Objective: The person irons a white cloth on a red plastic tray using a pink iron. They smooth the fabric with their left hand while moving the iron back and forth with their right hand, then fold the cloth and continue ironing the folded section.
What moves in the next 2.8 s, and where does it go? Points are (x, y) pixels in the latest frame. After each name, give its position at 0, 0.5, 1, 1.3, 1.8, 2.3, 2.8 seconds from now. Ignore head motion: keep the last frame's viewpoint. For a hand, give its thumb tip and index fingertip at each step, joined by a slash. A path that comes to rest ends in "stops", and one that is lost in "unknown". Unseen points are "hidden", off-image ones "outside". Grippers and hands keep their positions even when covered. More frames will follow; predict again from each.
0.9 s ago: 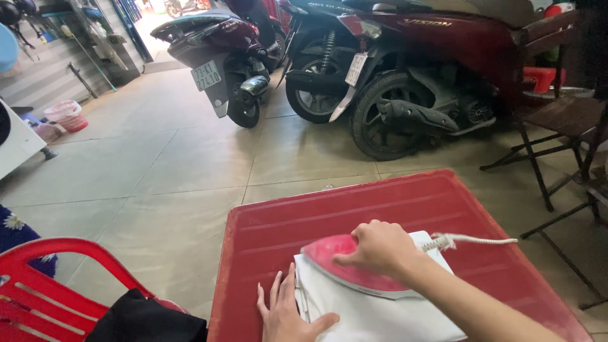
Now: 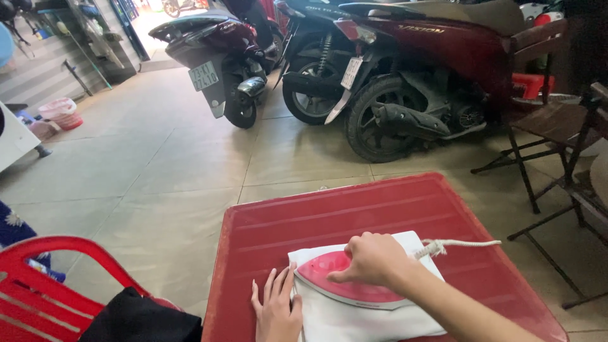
pink iron: (356, 278) (368, 314) (367, 331) (364, 329) (378, 298) (339, 278) (409, 286)
left hand: (297, 298)/(294, 264) (286, 305)/(302, 268) (292, 294)/(302, 269) (291, 295)/(299, 268) (340, 328)/(310, 269) (293, 288)/(303, 266) (337, 322)/(308, 268)
right hand: (326, 279)/(364, 270) (350, 330)/(380, 310) outside/(390, 327) outside/(392, 331) (362, 292)/(393, 320) (335, 271)/(355, 294) (407, 279)/(417, 291)

